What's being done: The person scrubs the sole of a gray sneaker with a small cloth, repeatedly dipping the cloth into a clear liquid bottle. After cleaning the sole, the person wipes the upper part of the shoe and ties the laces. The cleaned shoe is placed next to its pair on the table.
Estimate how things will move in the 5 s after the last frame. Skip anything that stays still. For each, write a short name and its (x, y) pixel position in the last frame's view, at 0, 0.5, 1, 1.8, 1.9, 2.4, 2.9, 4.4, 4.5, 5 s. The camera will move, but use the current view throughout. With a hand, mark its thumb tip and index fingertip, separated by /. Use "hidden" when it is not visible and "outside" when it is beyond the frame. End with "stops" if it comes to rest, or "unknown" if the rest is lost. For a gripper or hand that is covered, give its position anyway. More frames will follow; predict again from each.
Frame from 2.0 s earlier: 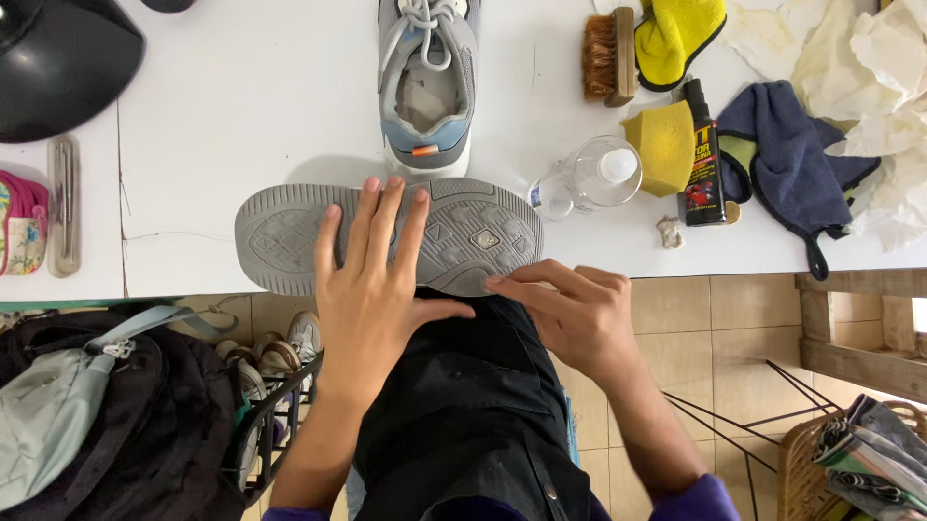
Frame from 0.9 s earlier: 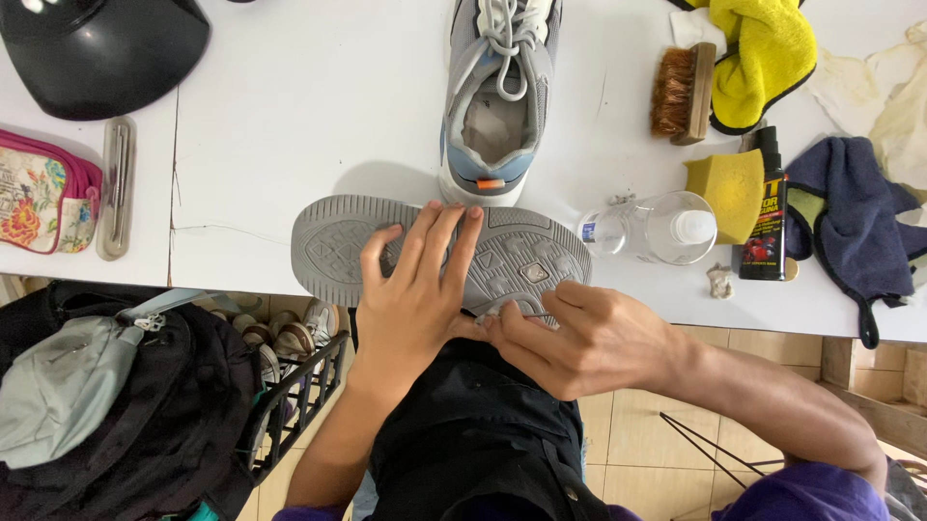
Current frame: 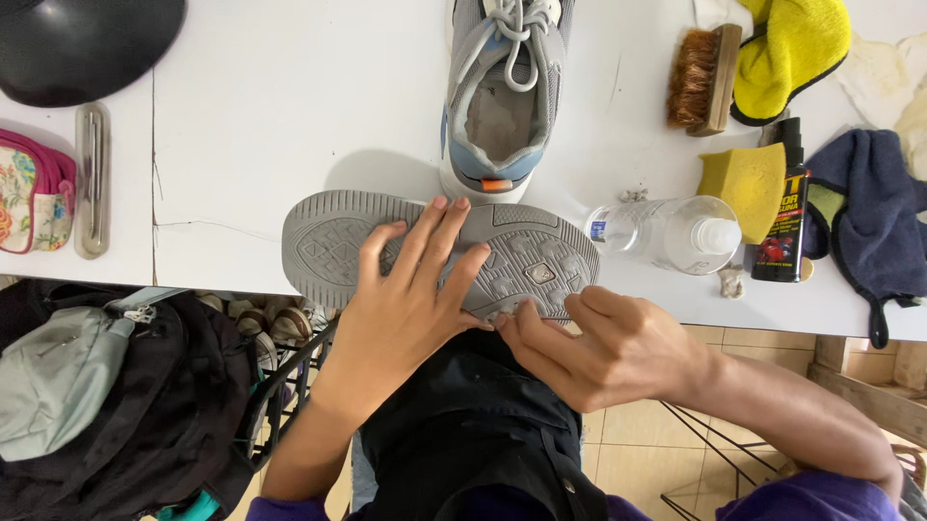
gray sneaker: (440, 255) (441, 256) (439, 257) (445, 266) (446, 266) (447, 266) (454, 269) (446, 264) stops
small grayish-white cloth wad: (500, 314) (503, 310) (497, 315) (546, 315) (553, 327) (569, 333) (543, 308) (554, 325) (556, 332) (553, 343)
left hand: (494, 325)/(475, 247) (512, 327)/(460, 265) (478, 318)/(460, 270) (522, 333)/(455, 280) (520, 327)/(456, 282) (516, 329)/(456, 283) (527, 346)/(455, 287) (511, 328)/(452, 283) (506, 330)/(453, 285) (502, 322)/(451, 284)
right hand: (523, 327)/(516, 323) (535, 318)/(517, 317) (516, 330)/(504, 320) (584, 331)/(552, 316) (585, 348)/(553, 327) (595, 346)/(576, 332) (584, 326)/(551, 320) (572, 340)/(562, 333) (573, 346)/(562, 344) (569, 359)/(560, 348)

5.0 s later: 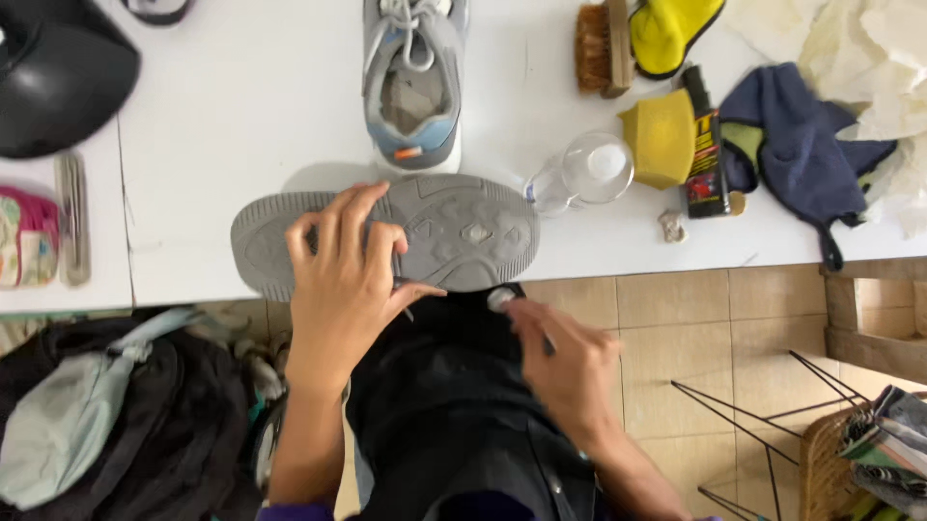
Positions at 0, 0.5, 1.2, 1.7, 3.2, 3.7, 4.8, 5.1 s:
gray sneaker: (385, 239) (383, 238) (384, 239) (385, 256) (365, 238) (372, 246) (388, 262) (386, 262)
small grayish-white cloth wad: (500, 300) (499, 286) (437, 280) (462, 219) (426, 273) (438, 209) (430, 210) (415, 218)
thin metal pick: (546, 339) hidden hidden hidden (438, 281) hidden hidden hidden
left hand: (451, 289)/(386, 251) (452, 293)/(387, 250) (440, 270)/(390, 255) (446, 299)/(391, 266) (407, 278)/(407, 272) (456, 286)/(397, 203) (464, 308)/(399, 212) (462, 303)/(399, 213)
right hand: (518, 313)/(507, 303) (515, 294)/(506, 293) (454, 274)/(458, 289) (486, 234)/(467, 226) (411, 302)/(436, 265) (462, 218)/(438, 206) (456, 214)/(441, 207) (441, 222)/(429, 221)

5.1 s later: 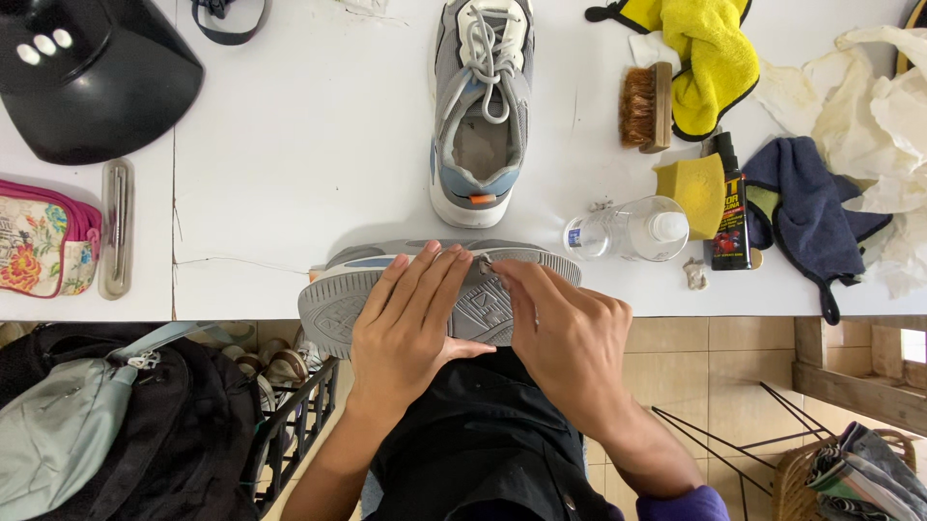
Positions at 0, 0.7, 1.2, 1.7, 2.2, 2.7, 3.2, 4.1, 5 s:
small grayish-white cloth wad: (487, 265) (478, 257) (477, 258) (493, 262) (523, 252) (548, 249) (552, 252) (541, 254) (543, 255)
right hand: (511, 271)/(499, 268) (519, 267)/(490, 265) (524, 275)/(495, 266) (523, 266)/(501, 267) (553, 263)/(529, 256) (569, 262)/(551, 257) (578, 264)/(563, 255) (563, 265)/(547, 265) (565, 266)/(555, 257)

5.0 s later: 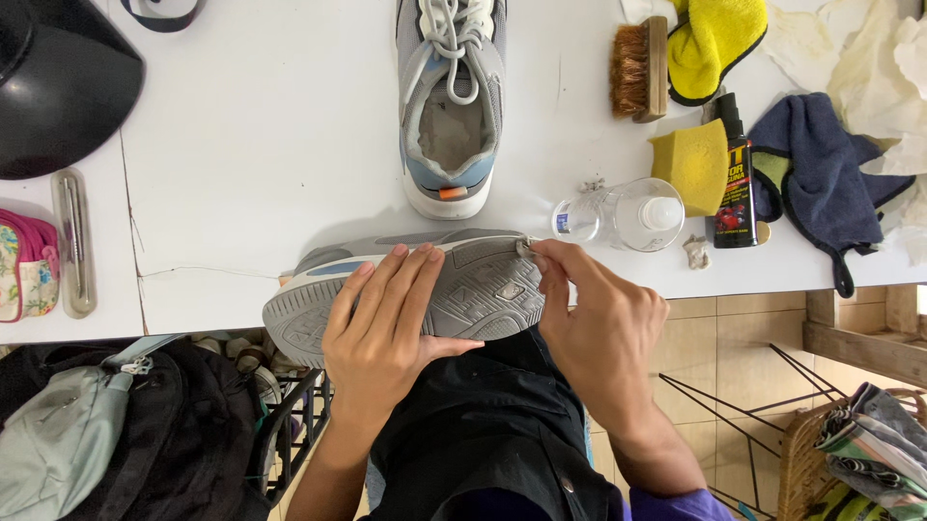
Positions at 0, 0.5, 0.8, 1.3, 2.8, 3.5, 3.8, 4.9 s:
gray sneaker: (406, 295) (403, 299) (421, 300) (426, 303) (421, 306) (420, 295) (419, 371) outside
small grayish-white cloth wad: (526, 249) (520, 250) (468, 300) (510, 334) (477, 259) hidden hidden hidden
thin metal pick: hidden (561, 294) (524, 304) hidden (630, 259) stops
left hand: (491, 348)/(436, 253) (499, 348)/(435, 253) (489, 357)/(444, 252) (528, 370)/(525, 320) (482, 320)/(451, 256) (391, 348)/(282, 253) (421, 410)/(330, 309) outside/(399, 443)
right hand: (550, 259)/(538, 251) (539, 260)/(529, 259) (484, 303)/(475, 301) (523, 327)/(520, 326) (493, 267)/(476, 267) (453, 293)/(436, 300) (411, 368)/(395, 384) outside

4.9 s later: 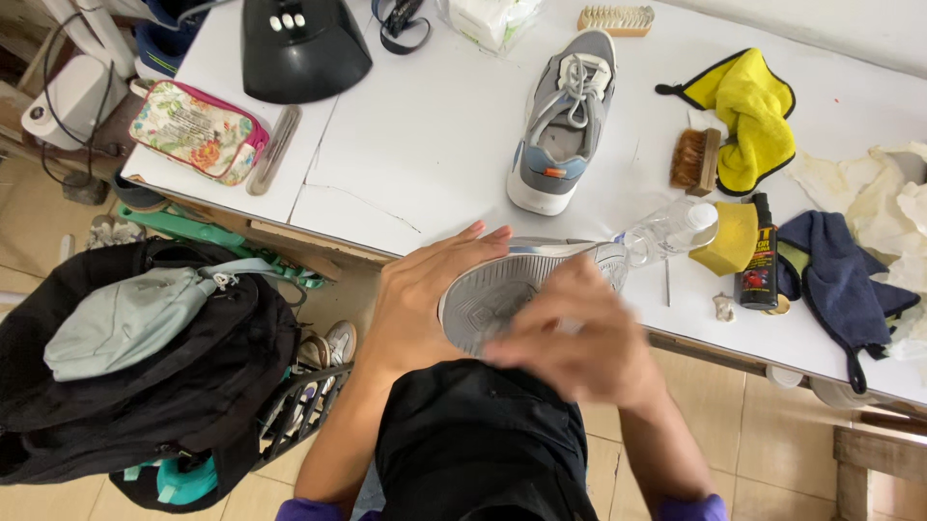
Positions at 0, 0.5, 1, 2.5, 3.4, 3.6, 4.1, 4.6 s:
gray sneaker: (524, 294) (516, 276) (518, 262) (507, 248) (508, 235) stops
small grayish-white cloth wad: hidden (509, 240) hidden hidden (513, 280) hidden hidden hidden
left hand: (530, 347)/(505, 252) (522, 337)/(496, 242) (507, 324)/(478, 228) (475, 298)/(451, 200) (463, 284)/(446, 190) (460, 289)/(436, 178) (505, 311)/(487, 192) (534, 293)/(497, 204)
right hand: (521, 347)/(490, 350) (510, 255)/(503, 252) (493, 277)/(483, 283) (518, 231)/(508, 233) (516, 285)/(510, 290) (548, 219)/(542, 216) (550, 220)/(543, 215) (543, 230)/(526, 244)

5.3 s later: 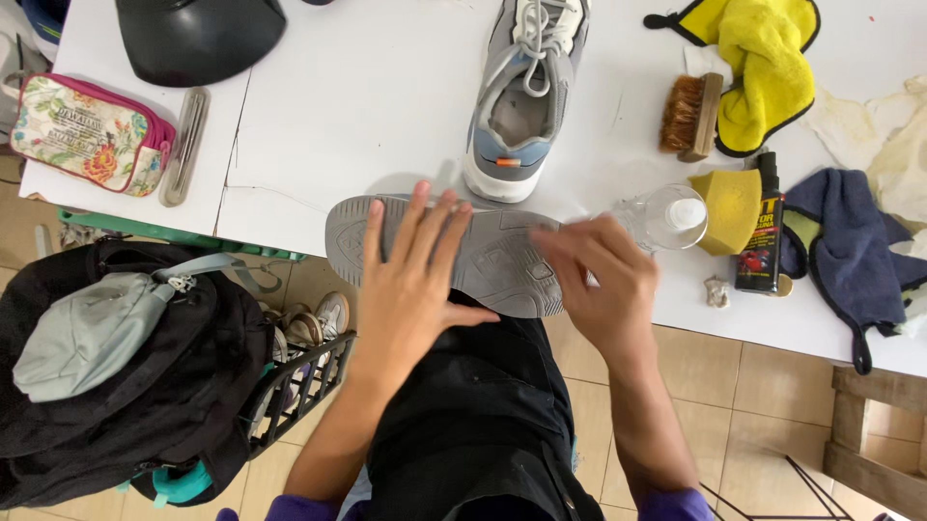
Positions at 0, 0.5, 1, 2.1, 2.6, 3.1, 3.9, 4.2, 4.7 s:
small grayish-white cloth wad: hidden (493, 251) (479, 255) (515, 301) (522, 296) (503, 214) (501, 205) (500, 202) (511, 206)
left hand: (505, 322)/(470, 206) (506, 293)/(484, 202) (469, 243)/(484, 200) (517, 313)/(512, 302) (519, 305)/(518, 308) (524, 308)/(466, 205) (526, 314)/(462, 202) stops
right hand: (548, 240)/(531, 240) (494, 261)/(489, 268) (479, 263)/(478, 265) (514, 313)/(519, 297) (525, 313)/(530, 300) (505, 223)/(497, 225) (501, 226)/(491, 234) (503, 206)/(491, 205) (515, 215)/(506, 218)

